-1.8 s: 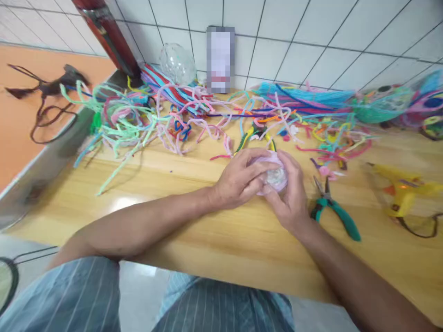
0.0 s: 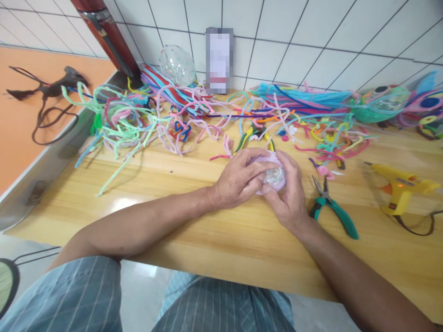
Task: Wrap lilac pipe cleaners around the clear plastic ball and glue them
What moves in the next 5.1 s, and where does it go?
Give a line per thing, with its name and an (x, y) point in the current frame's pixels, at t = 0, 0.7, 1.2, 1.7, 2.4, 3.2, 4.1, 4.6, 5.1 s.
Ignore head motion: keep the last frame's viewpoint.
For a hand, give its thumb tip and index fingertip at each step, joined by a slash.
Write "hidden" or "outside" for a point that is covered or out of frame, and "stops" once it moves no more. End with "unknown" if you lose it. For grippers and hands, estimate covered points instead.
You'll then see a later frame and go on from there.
clear plastic ball wrapped in lilac pipe cleaners: (270, 173) (270, 174) (270, 175) (267, 176) (265, 175) (263, 174) (270, 162) stops
left hand: (261, 176)/(277, 168) (260, 175)/(277, 165) (263, 177)/(278, 157) (258, 176)/(272, 158) (262, 173)/(271, 153) (247, 154)/(259, 148) (275, 190)/(265, 138) (264, 173)/(265, 143) (265, 174)/(266, 141)

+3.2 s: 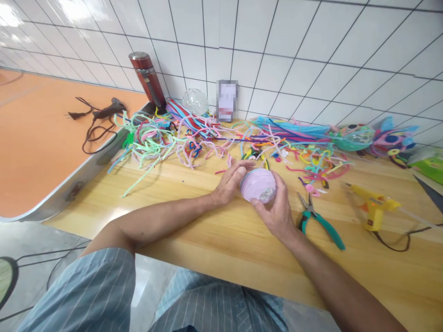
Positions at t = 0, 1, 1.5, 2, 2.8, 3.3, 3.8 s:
clear plastic ball wrapped in lilac pipe cleaners: (258, 186) (264, 177) (261, 181) (263, 180) (261, 174) (264, 175) (264, 177)
left hand: (246, 169)/(256, 166) (267, 200)/(260, 159) (258, 185)/(260, 163) (259, 186)/(261, 161) (250, 166)/(257, 160) (256, 176)/(259, 158) (250, 172)/(258, 160)

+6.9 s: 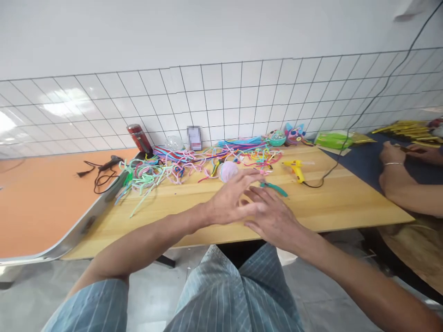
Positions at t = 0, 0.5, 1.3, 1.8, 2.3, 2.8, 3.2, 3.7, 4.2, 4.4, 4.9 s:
left hand: (261, 207)/(265, 180) (243, 223)/(246, 223) (222, 204)/(217, 208) (220, 184)/(219, 182) (227, 187)/(218, 198) (188, 155)/(187, 154) (205, 176)/(208, 177) (199, 172)/(201, 173) (194, 167)/(196, 169) (192, 166)/(195, 167) (201, 171)/(202, 164)
right hand: (245, 218)/(237, 203) (232, 246)/(228, 233) (221, 226)/(218, 220) (218, 215)/(215, 214) (220, 212)/(215, 216) (256, 176)/(264, 182) (250, 177)/(254, 181) unknown

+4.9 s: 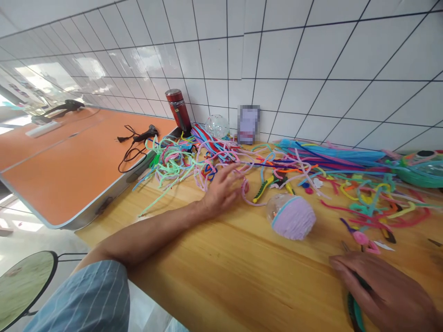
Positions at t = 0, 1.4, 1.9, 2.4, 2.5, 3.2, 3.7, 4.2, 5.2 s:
clear plastic ball wrapped in lilac pipe cleaners: (291, 216) (286, 222) (283, 220) (285, 220) (284, 222) (285, 221) (285, 222) (280, 231) (281, 222)
red pipe cleaner: (395, 224) hidden (412, 220) (440, 225) (389, 224) outside outside (381, 252) outside
left hand: (239, 190)/(245, 178) (280, 230)/(285, 196) (282, 240)/(288, 201) (280, 238)/(287, 201) (280, 238)/(288, 202) (279, 234)/(286, 202) (281, 237)/(286, 203) (273, 247)/(282, 212) (281, 241)/(274, 210)
right hand: (342, 266)/(335, 267) (384, 233)/(366, 222) (431, 229)/(424, 225) outside (376, 234)/(370, 229) unknown

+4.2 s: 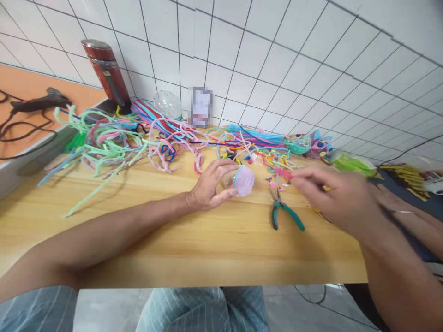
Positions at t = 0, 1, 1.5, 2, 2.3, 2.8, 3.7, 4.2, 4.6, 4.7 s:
red pipe cleaner: (285, 174) (317, 169) stops
lilac pipe cleaner: hidden hidden hidden hidden hidden hidden (189, 128) (150, 55) (276, 164) (282, 182)
left hand: (235, 193)/(239, 168) (238, 193)/(232, 173) (237, 193)/(237, 169) (239, 201)/(243, 171) (233, 185)/(236, 169) (215, 154)/(216, 151) (192, 107)/(191, 109) (150, 71)/(146, 61) (260, 170)/(268, 170) (271, 200)/(276, 195)
right hand: (293, 179)/(290, 182) (255, 188)/(254, 174) (252, 199)/(251, 180) (256, 197)/(256, 177) (264, 191)/(261, 177) (265, 188)/(260, 185) (262, 188)/(257, 186) (263, 189)/(259, 185) (276, 191)/(271, 182) (284, 198)/(272, 188)

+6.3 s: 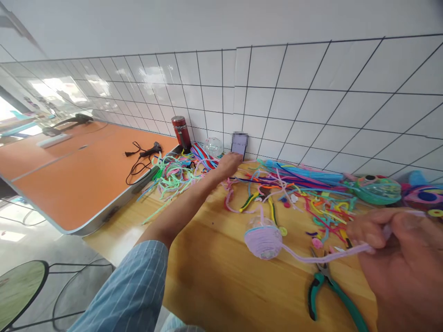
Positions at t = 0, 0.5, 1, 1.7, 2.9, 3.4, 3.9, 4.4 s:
lilac pipe cleaner: (339, 255) (321, 258) (313, 267) (251, 179) (281, 191) (285, 188) (285, 187) (297, 175)
lilac pipe cleaner: hidden (196, 152) (179, 136) (172, 235) (172, 235) (192, 229) (193, 201) hidden
left hand: (246, 165)/(243, 159) (209, 134)/(203, 139) (190, 109)/(190, 119) (211, 141)/(219, 154) (201, 155)/(196, 165) (184, 226)/(190, 221) (188, 187)/(189, 188) (210, 199)/(210, 194)
right hand: (389, 212)/(372, 223) (361, 214)/(341, 216) (350, 222)/(334, 225) (245, 217)/(248, 193) (296, 198)/(295, 196) (294, 197)/(289, 193) (289, 190)/(290, 192) (302, 181)/(303, 185)

